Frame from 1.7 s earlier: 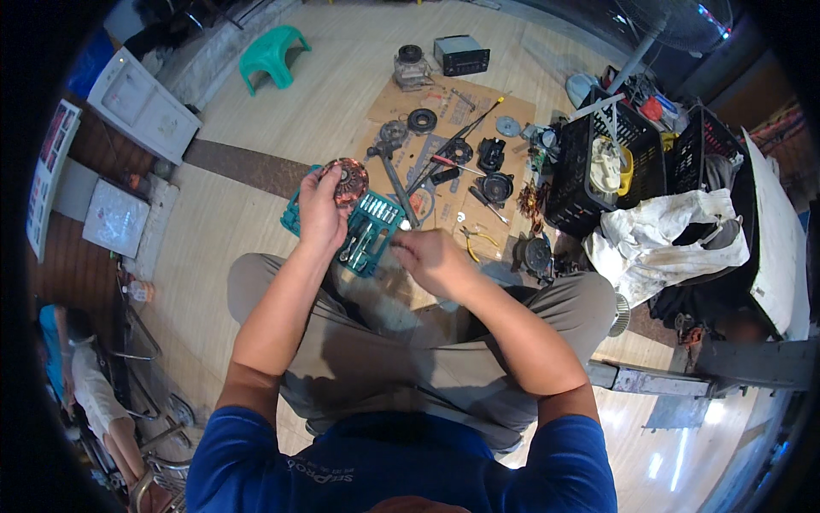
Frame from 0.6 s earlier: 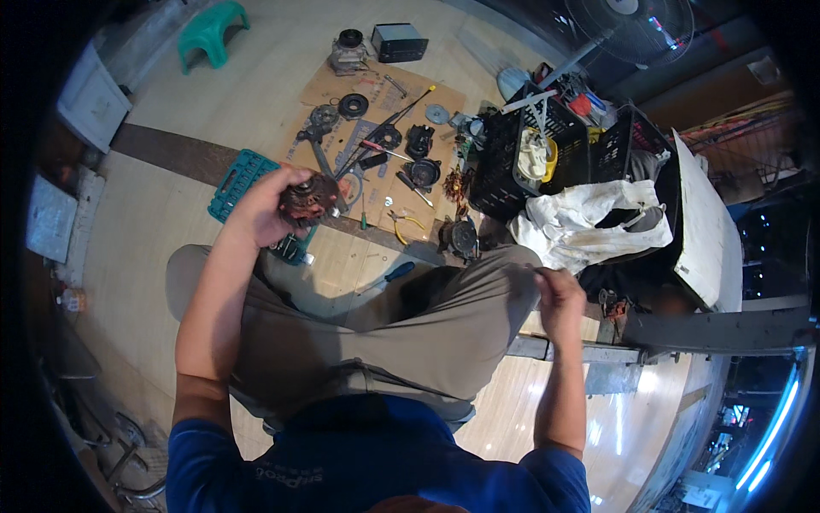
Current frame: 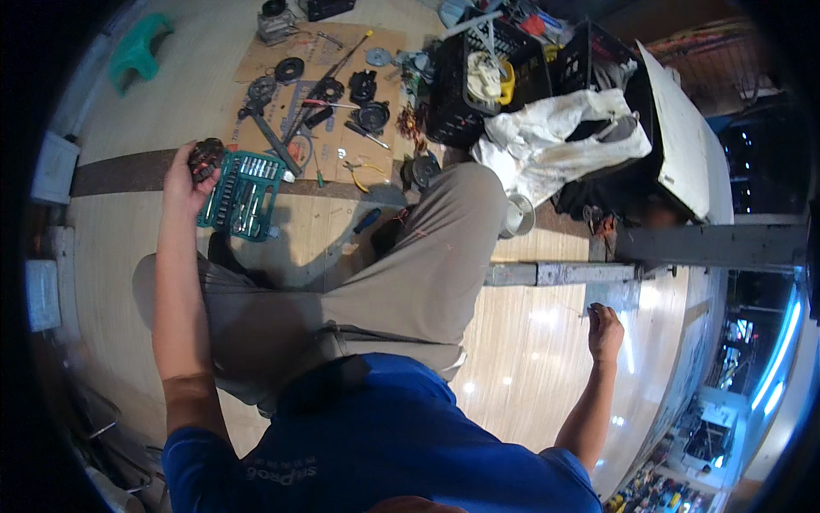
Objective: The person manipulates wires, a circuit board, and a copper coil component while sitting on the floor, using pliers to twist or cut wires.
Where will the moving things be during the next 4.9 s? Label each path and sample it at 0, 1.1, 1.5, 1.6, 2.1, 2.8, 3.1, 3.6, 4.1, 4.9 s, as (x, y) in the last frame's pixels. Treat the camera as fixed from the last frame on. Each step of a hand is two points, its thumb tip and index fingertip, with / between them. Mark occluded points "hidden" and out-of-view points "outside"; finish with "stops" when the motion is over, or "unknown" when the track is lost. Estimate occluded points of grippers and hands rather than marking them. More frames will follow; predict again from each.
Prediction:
round motor stator with copper coils: (205, 159) (206, 143) (227, 126) (228, 127) (225, 137) (239, 146) (211, 141) (214, 146) (206, 139) (294, 192)
left hand: (192, 141)/(203, 146) (189, 134)/(198, 131) (210, 122)/(213, 114) (212, 122)/(214, 111) (209, 134)/(222, 116) (233, 133)/(232, 126) (192, 134)/(206, 125) (194, 138)/(214, 124) (186, 136)/(207, 120) (285, 170)/(301, 163)
right hand: (595, 310)/(596, 307) (523, 402)/(527, 399) (450, 186)/(447, 170) (331, 152)/(330, 141) (266, 162)/(265, 161) (316, 120)/(313, 113) (292, 203)/(291, 198) (316, 200)/(301, 160) (313, 242)/(311, 252) (503, 355)/(494, 347)

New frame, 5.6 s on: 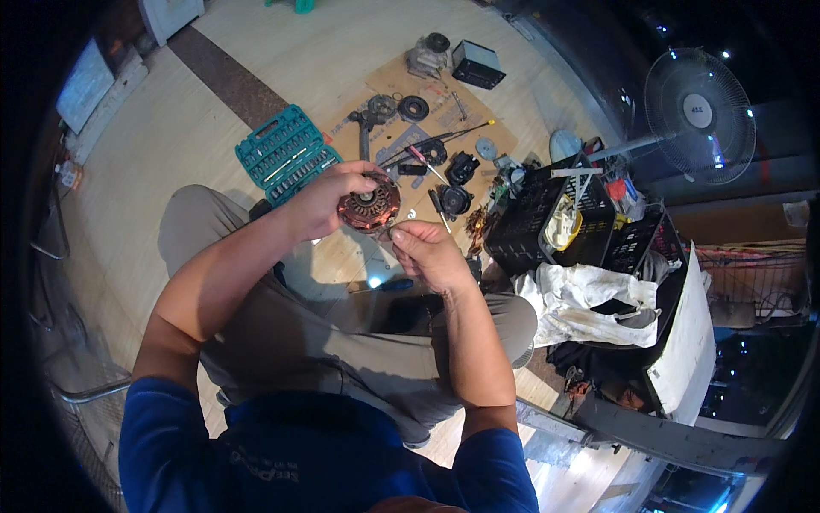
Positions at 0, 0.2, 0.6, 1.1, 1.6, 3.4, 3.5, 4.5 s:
round motor stator with copper coils: (369, 203) (370, 205) (372, 179) (368, 195) (338, 139) (351, 151) (350, 149) (334, 134)
left hand: (371, 183)/(387, 178) (374, 186)/(388, 181) (374, 162)/(375, 161) (375, 176)/(385, 171) (339, 122)/(341, 122) (359, 140)/(349, 128) (355, 137)/(347, 126) (322, 113)/(342, 115)
right hand: (394, 234)/(384, 236) (406, 223)/(399, 229) (381, 253)/(377, 254) (454, 211)/(457, 208) (433, 243)/(434, 235) (418, 238)/(420, 230) (411, 242)/(412, 234) (394, 249)/(392, 245)

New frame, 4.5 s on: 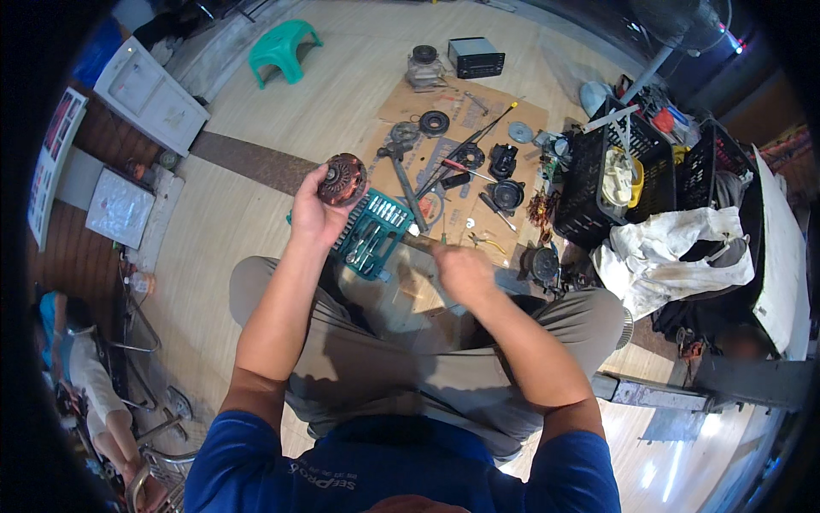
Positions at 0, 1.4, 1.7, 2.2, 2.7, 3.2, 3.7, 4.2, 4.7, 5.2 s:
round motor stator with copper coils: (342, 181) (398, 224) (397, 225) (389, 207) (377, 211) (385, 221) (348, 180) (354, 181) (381, 199) (375, 199)
left hand: (323, 168)/(343, 162) (392, 207)/(410, 195) (396, 206)/(411, 200) (384, 191)/(398, 190) (368, 193)/(387, 189) (384, 200)/(395, 195) (331, 167)/(346, 166) (335, 172)/(348, 160) (368, 189)/(376, 172) (357, 185)/(371, 175)
right hand: (442, 264)/(440, 260) (439, 243)/(439, 236) (441, 245)/(443, 240) (422, 267)/(423, 264) (477, 219)/(478, 213) (500, 211)/(498, 202) (415, 298)/(413, 289) (404, 294)/(403, 279) (396, 238)/(387, 242) (408, 238)/(405, 235)

